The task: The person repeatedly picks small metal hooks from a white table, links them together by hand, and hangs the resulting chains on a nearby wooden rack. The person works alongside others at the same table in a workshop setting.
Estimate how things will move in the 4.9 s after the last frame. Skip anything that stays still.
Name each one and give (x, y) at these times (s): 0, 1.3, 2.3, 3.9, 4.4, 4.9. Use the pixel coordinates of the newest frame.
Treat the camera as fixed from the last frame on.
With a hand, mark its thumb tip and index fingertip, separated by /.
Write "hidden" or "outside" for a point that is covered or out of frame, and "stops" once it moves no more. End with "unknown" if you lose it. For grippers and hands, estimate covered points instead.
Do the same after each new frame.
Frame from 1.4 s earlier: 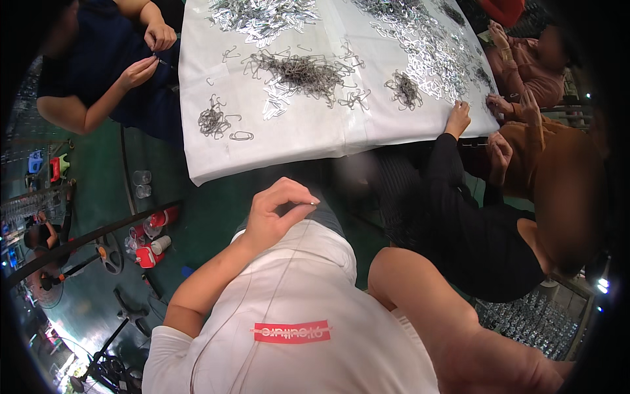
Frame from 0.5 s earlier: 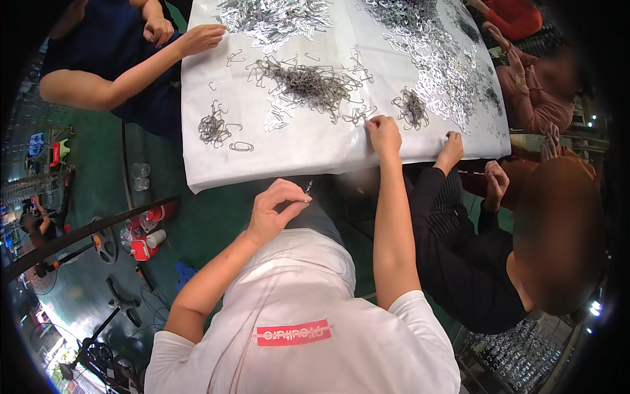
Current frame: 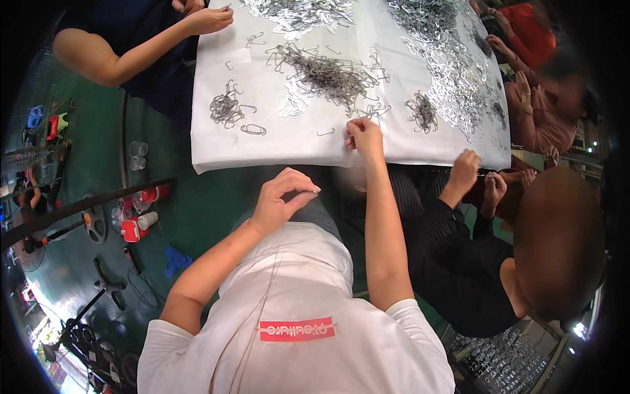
chain of linked metal hooks: (316, 192) (302, 194) (308, 185) (315, 178) stops
dark wire hook: hidden (343, 126) (314, 181) hidden hidden hidden
left hand: (311, 197)/(313, 191) (299, 197)/(301, 192) (304, 187)/(307, 179) (312, 174)/(314, 167) (313, 185)/(317, 179) (311, 185)/(314, 178)
right hand: (347, 124)/(347, 126) (342, 133)/(345, 125) (321, 183)/(318, 181) (311, 185)/(315, 181) (347, 138)/(349, 136) (343, 108)/(345, 110)

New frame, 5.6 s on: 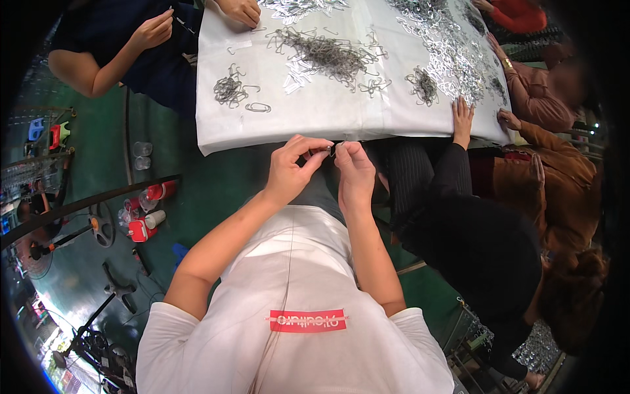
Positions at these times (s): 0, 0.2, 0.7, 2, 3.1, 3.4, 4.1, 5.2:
dark wire hook: hidden hidden hidden hidden (386, 88) (383, 91) (345, 148) hidden
left hand: (322, 154)/(328, 143) (321, 152)/(328, 141) (307, 133)/(309, 118) (318, 136)/(319, 132) (317, 153)/(322, 147) (321, 155)/(325, 146) (329, 154)/(335, 144) (300, 91)/(300, 86)
right hand: (339, 148)/(338, 148) (336, 147)/(336, 147) (335, 152)/(338, 150) (321, 151)/(324, 148) (392, 95)/(391, 90) (385, 94)/(386, 92) (346, 152)/(347, 149) (327, 160)/(332, 155)

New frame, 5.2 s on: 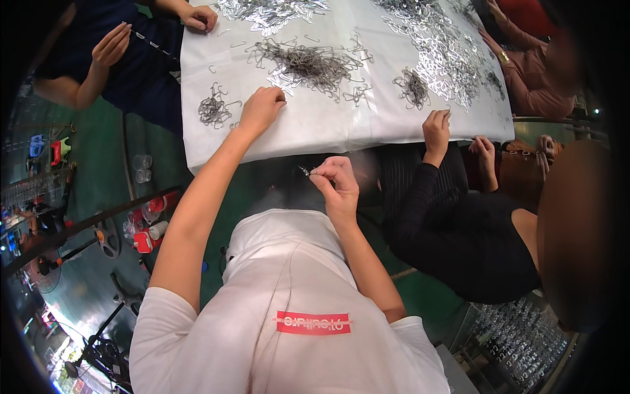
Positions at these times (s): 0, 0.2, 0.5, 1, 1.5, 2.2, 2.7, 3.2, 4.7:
chain of linked metal hooks: (305, 171) (305, 168) (305, 166) (310, 168) (315, 167) (313, 169) (317, 167) (311, 171) (306, 165)
dark wire hook: hidden hidden hidden hidden (364, 93) (339, 147) (323, 162) hidden hidden
flat silver metal link: (283, 101) (297, 116) (308, 157) hidden hidden hidden hidden hidden hidden
left hand: (284, 104)/(284, 99) (294, 121)/(295, 118) (307, 154)/(305, 148) (307, 173)/(305, 166) (314, 178)/(314, 170) (309, 172)/(311, 164) (311, 172)/(311, 157) (276, 98)/(275, 93) (298, 168)/(304, 163)
right hand: (311, 177)/(315, 172) (308, 172)/(312, 168) (307, 171)/(311, 166) (342, 144)/(345, 137) (367, 95)/(367, 93) (340, 150)/(337, 149) (324, 167)/(325, 163) (316, 181)/(318, 179) (329, 157)/(332, 150)

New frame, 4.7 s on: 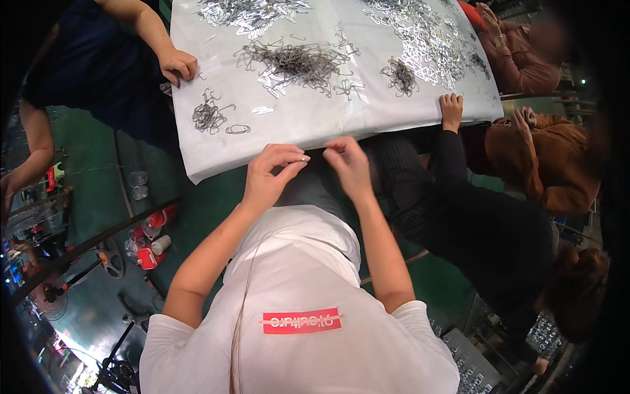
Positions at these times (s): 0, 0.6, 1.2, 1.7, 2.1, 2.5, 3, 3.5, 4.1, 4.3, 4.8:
dark wire hook: hidden (353, 98) (317, 164) (320, 161) hidden hidden hidden hidden hidden hidden hidden
dark wire hook: hidden hidden hidden hidden hidden hidden hidden hidden (338, 84) (340, 87) (342, 105)
flat silver metal link: hidden hidden hidden (263, 112) (267, 111) (278, 107) (309, 151) hidden hidden hidden hidden
left hand: (299, 164)/(304, 158) (305, 172)/(306, 163) (305, 173)/(308, 164) (304, 165)/(307, 156) (265, 115)/(264, 110) (276, 113)/(276, 105) (303, 149)/(304, 144) (304, 164)/(308, 155) (303, 168)/(306, 159) (303, 169)/(305, 159) (297, 167)/(300, 160)
right hand: (327, 151)/(329, 144) (356, 96)/(357, 97) (321, 165)/(319, 163) (317, 165)/(321, 164) (315, 170)/(318, 168) (310, 166)/(312, 164) (306, 162)/(309, 159) (334, 142)/(334, 137) (338, 85)/(340, 82) (339, 86)/(341, 83) (341, 104)/(339, 105)

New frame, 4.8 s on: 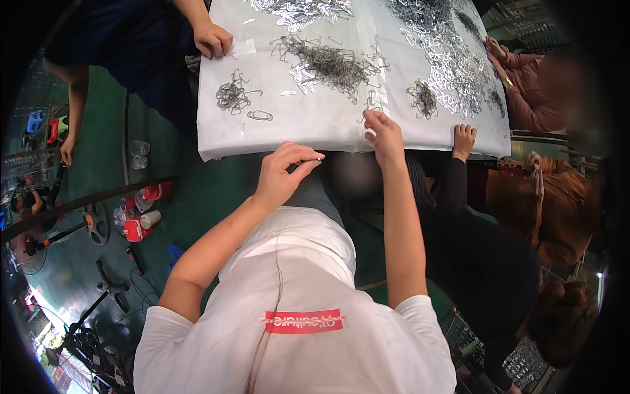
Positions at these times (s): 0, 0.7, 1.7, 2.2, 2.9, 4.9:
chain of linked metal hooks: (321, 160) (331, 151) (316, 157) (321, 155) (324, 158) (324, 161)
dark wire hook: (366, 114) (338, 146) hidden hidden hidden hidden
flat silver metal link: (288, 93) (288, 93) (321, 127) (327, 145) hidden hidden
left hand: (315, 163)/(319, 157) (322, 158)/(329, 147) (316, 125)/(315, 122) (318, 148)/(321, 143) (319, 163)/(322, 157) (309, 85)/(310, 78)
right hand: (365, 113)/(363, 113) (335, 151)/(337, 149) (319, 160)/(321, 156) (318, 160)/(320, 156) (373, 101)/(375, 104) (334, 172)/(348, 166)

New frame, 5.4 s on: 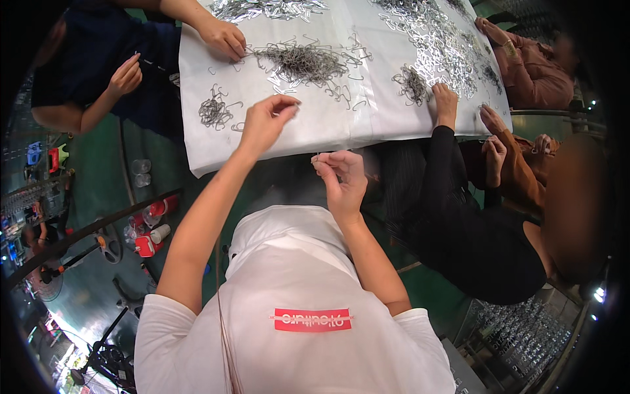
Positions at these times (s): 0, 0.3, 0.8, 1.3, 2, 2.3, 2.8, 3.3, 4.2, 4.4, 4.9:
dark wire hook: hidden hidden hidden (349, 97) (325, 165) (321, 164) (329, 158) hidden hidden hidden hidden
flat silver metal link: (297, 104) (310, 148) hidden hidden hidden hidden hidden hidden hidden hidden hidden
left hand: (293, 110)/(295, 104) (305, 150)/(309, 141) (299, 168)/(305, 158) (311, 170)/(317, 160) (310, 166)/(312, 149) (309, 164)/(307, 148) (308, 152)/(308, 139) (286, 94)/(291, 90) (311, 154)/(316, 144) (307, 158)/(311, 148) (303, 163)/(308, 156)
right hand: (318, 163)/(330, 157) (312, 163)/(324, 158) (328, 153)/(339, 144) (349, 93)/(353, 94) (332, 162)/(347, 149) (329, 161)/(346, 154) (329, 165)/(347, 165) (328, 166)/(342, 167) (318, 161)/(329, 159) (323, 158)/(331, 153) (356, 84)/(356, 85)

